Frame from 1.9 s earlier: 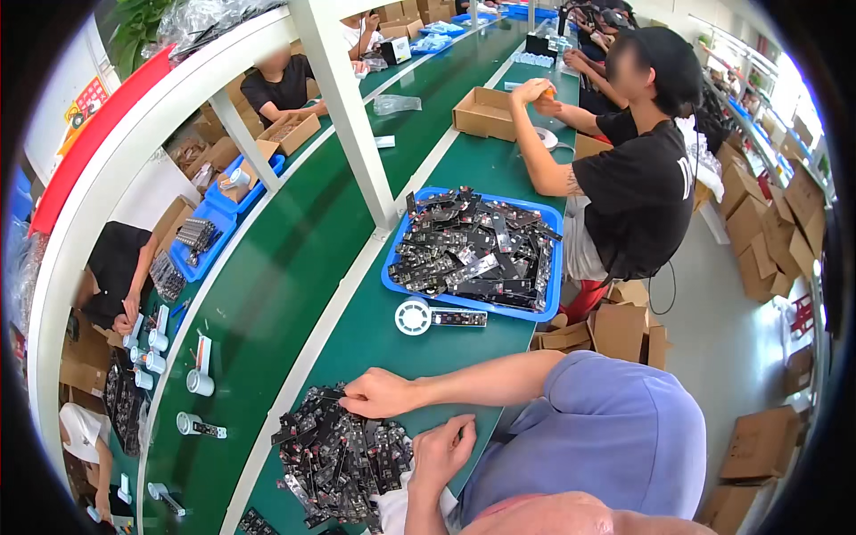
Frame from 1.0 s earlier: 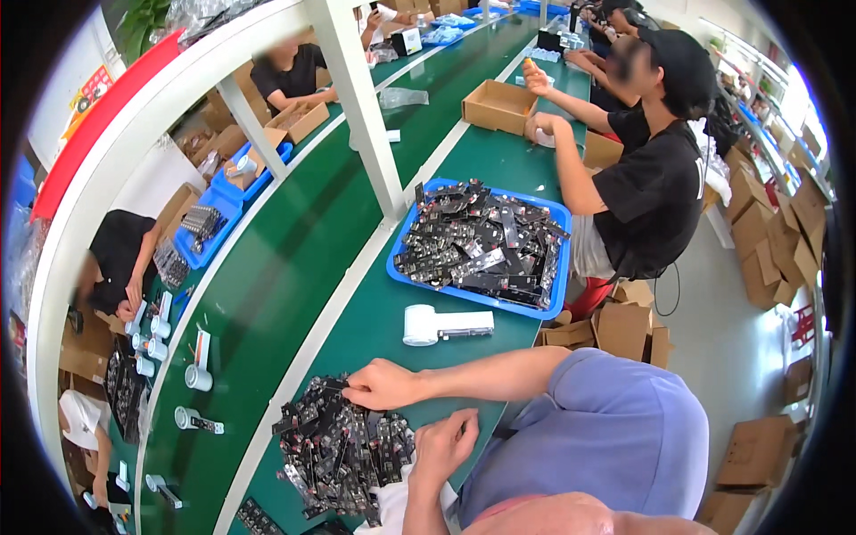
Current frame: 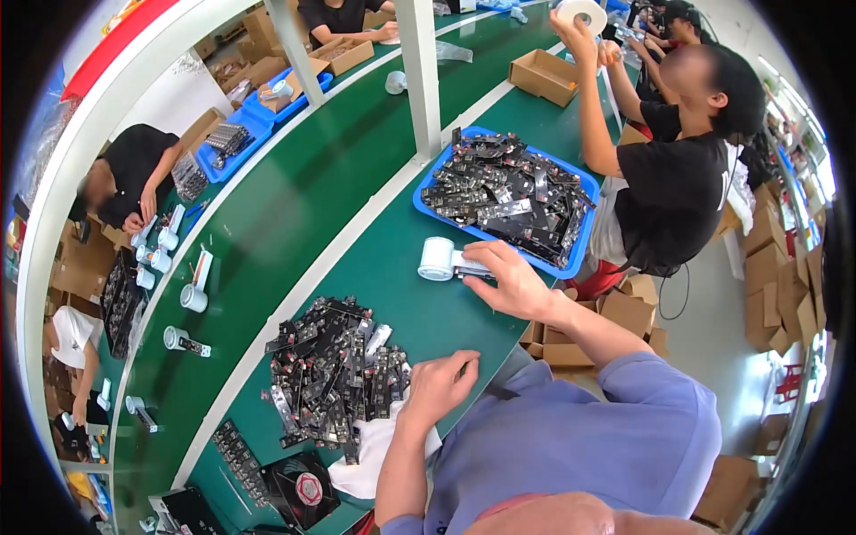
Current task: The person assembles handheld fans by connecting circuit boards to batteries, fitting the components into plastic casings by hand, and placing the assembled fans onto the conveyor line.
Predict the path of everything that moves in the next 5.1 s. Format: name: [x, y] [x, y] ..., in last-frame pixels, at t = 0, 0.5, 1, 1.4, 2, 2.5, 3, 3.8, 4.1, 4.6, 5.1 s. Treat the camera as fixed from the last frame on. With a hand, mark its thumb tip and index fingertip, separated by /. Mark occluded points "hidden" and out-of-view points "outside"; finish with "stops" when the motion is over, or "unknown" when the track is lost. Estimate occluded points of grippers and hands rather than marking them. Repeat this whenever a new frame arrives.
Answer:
pale blue handheld fan with black circuit board: [456, 262] [453, 265] [456, 256] [454, 257] [453, 246] stops
right hand: [470, 283]/[468, 256] [474, 279]/[467, 259] [475, 266]/[466, 251] [470, 271]/[467, 253] [467, 262]/[462, 245] [465, 259]/[461, 241] [464, 259]/[461, 237] [458, 218]/[451, 206] [459, 219]/[453, 207] [459, 143]/[456, 139] [458, 128]/[461, 120]

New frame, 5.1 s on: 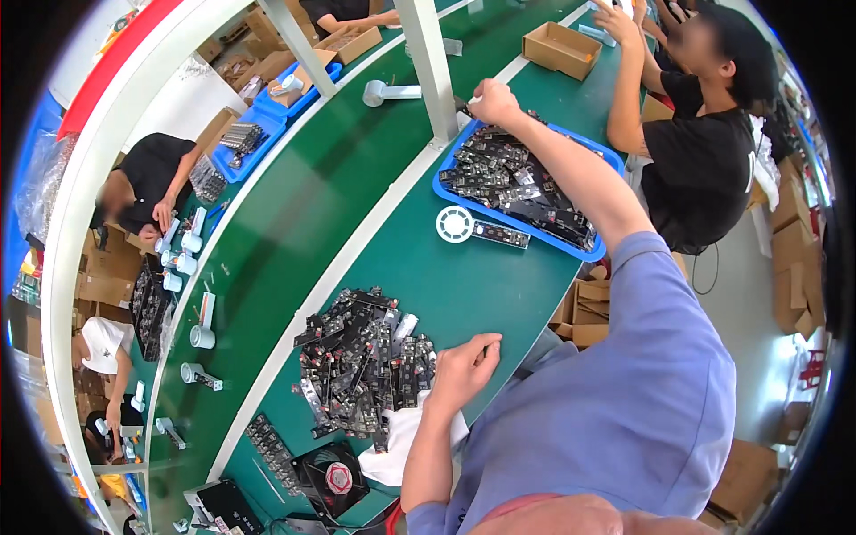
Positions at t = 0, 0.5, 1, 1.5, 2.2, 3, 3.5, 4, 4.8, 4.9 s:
narrow black circuit board: [467, 110] [546, 137] hidden hidden hidden hidden hidden hidden hidden hidden
right hand: [474, 107]/[476, 98] [556, 145]/[556, 141] [521, 101]/[523, 99] [518, 113]/[527, 115] [525, 113]/[534, 116] [530, 115]/[536, 117] [539, 94]/[547, 104] [541, 151]/[534, 157] [388, 268]/[414, 274] [388, 272]/[415, 275]

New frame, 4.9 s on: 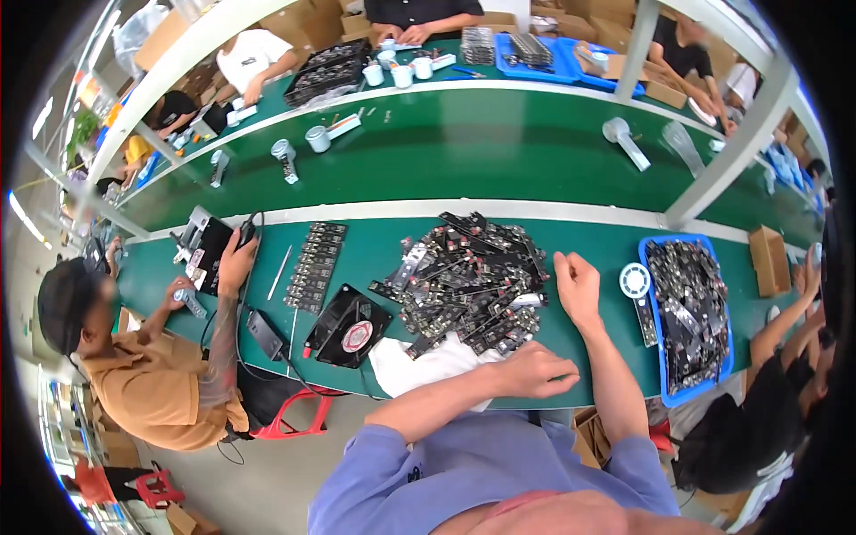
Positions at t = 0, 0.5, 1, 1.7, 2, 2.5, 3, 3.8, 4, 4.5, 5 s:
pale blue fan casing with orange battery: [625, 142] [625, 142] [625, 142] [625, 142] [625, 142] [625, 142] [625, 142] [558, 138] [537, 196] [465, 379] [468, 379]
left hand: [570, 378]/[569, 376] [574, 379]/[570, 377] [576, 377]/[570, 373] [583, 371]/[575, 370] [582, 375]/[571, 372] [575, 374]/[565, 372] [573, 382]/[570, 379] [567, 377]/[567, 372] [541, 356]/[536, 315] [457, 403]/[435, 362] [452, 395]/[458, 383]
right hand: [556, 255]/[566, 277] [555, 255]/[566, 278] [560, 253]/[570, 277] [563, 250]/[576, 272] [563, 251]/[574, 274] [552, 254]/[562, 276] [530, 250]/[540, 268] [581, 160]/[592, 149] [585, 243]/[592, 219] [530, 326]/[534, 306] [566, 262]/[565, 256]

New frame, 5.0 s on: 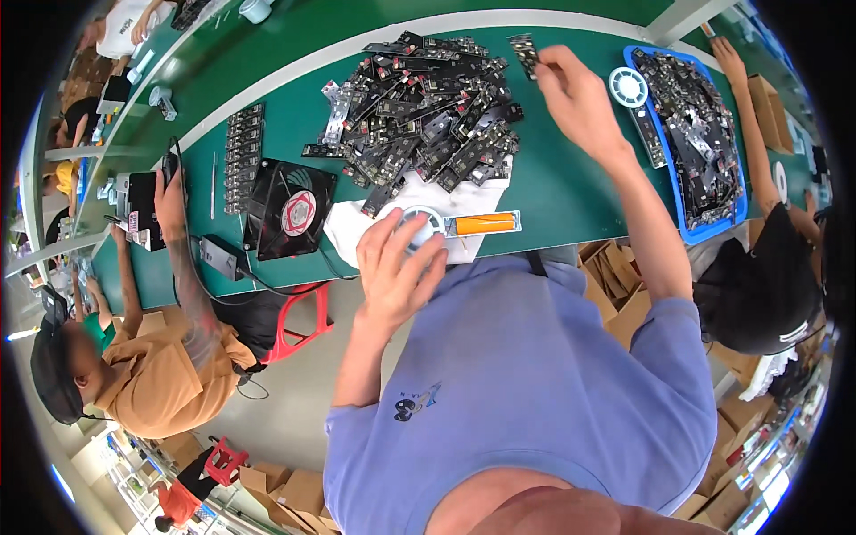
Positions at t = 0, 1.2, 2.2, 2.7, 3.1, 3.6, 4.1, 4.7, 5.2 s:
pale blue fan casing with orange battery: [452, 226] [472, 217] [468, 221] [472, 217] [471, 217] [465, 216] [464, 218] [465, 221] [470, 220]
narrow black circuit board: [527, 58] [534, 163] [509, 206] [509, 207] [512, 215] [509, 217] [508, 217] [505, 219] [513, 203]
left hand: [434, 251]/[435, 234] [464, 223]/[466, 204] [472, 222]/[471, 210] [464, 214]/[463, 208] [472, 215]/[472, 208] [470, 214]/[471, 209] [476, 217]/[475, 208] [479, 220]/[476, 213] [462, 237]/[467, 228]
right hand: [540, 69]/[537, 63] [543, 172]/[522, 140] [485, 211]/[485, 192] [489, 216]/[483, 194] [490, 215]/[487, 197] [492, 221]/[483, 199] [490, 216]/[487, 197] [490, 219]/[486, 202] [492, 204]/[488, 188]

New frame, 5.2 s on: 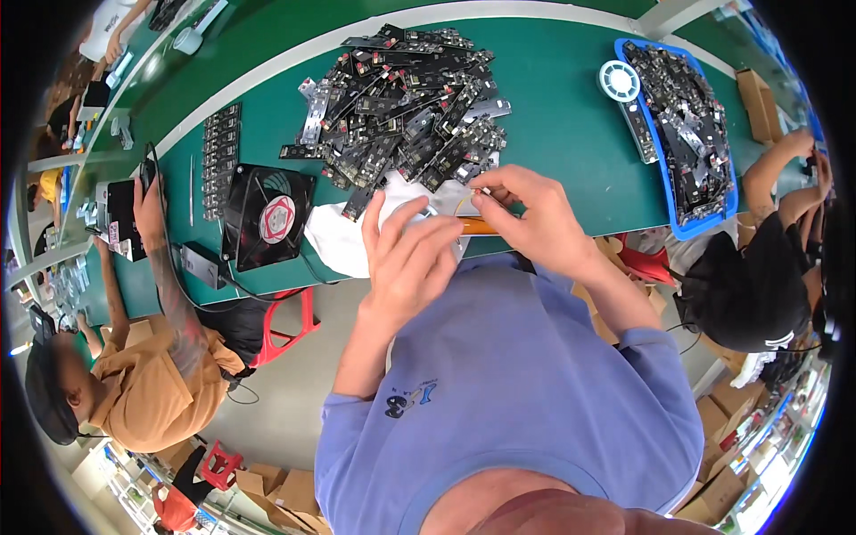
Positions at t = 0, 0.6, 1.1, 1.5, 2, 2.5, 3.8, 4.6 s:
narrow black circuit board: [499, 199] [494, 215] [492, 214] [489, 219] [490, 220] [492, 217] [493, 218] [488, 212]
left hand: [447, 236]/[452, 227] [457, 225]/[458, 214] [457, 226]/[454, 223] [458, 221]/[456, 217] [461, 222]/[457, 216] [459, 217]/[457, 211] [452, 215]/[455, 202] [452, 213]/[456, 198]
right hand: [478, 202]/[473, 185] [481, 227]/[474, 203] [480, 224]/[474, 200] [477, 232]/[470, 207] [476, 231]/[472, 205] [478, 224]/[474, 199] [477, 217]/[475, 203] [473, 209]/[471, 199]

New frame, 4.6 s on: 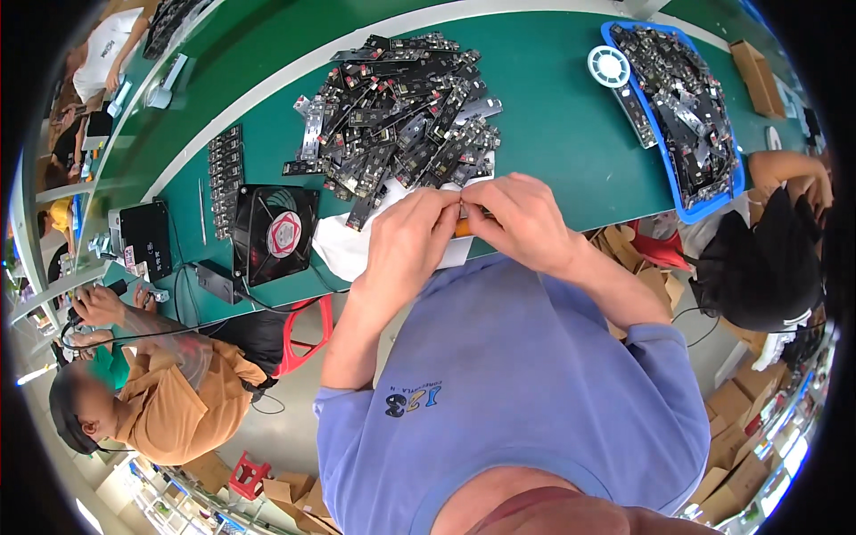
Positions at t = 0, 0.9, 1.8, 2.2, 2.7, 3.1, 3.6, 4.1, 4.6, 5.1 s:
pale blue fan casing with orange battery: [457, 227] [455, 238] [454, 226] [453, 214] outside outside stops
pale blue fan casing with orange battery: hidden hidden outside outside outside outside outside [471, 223] stops
narrow black circuit board: [483, 213] [496, 232] [477, 213] [413, 79] outside outside stops
narrow black circuit board: hidden hidden hidden hidden hidden hidden hidden hidden [446, 45] [496, 77]
left hand: [452, 216]/[455, 201] [449, 232]/[450, 222] [446, 240]/[443, 212] [447, 247]/[448, 221] [461, 248]/[459, 237] [457, 251]/[457, 241] [448, 257]/[432, 230] [457, 249]/[439, 205] [450, 251]/[444, 222] [461, 252]/[456, 221]
right hand: [473, 210]/[469, 201] [488, 246]/[475, 215] [482, 234]/[453, 213] [492, 231]/[467, 210] outside outside outside [464, 73]/[456, 64] [425, 49]/[428, 36] [527, 86]/[509, 79]

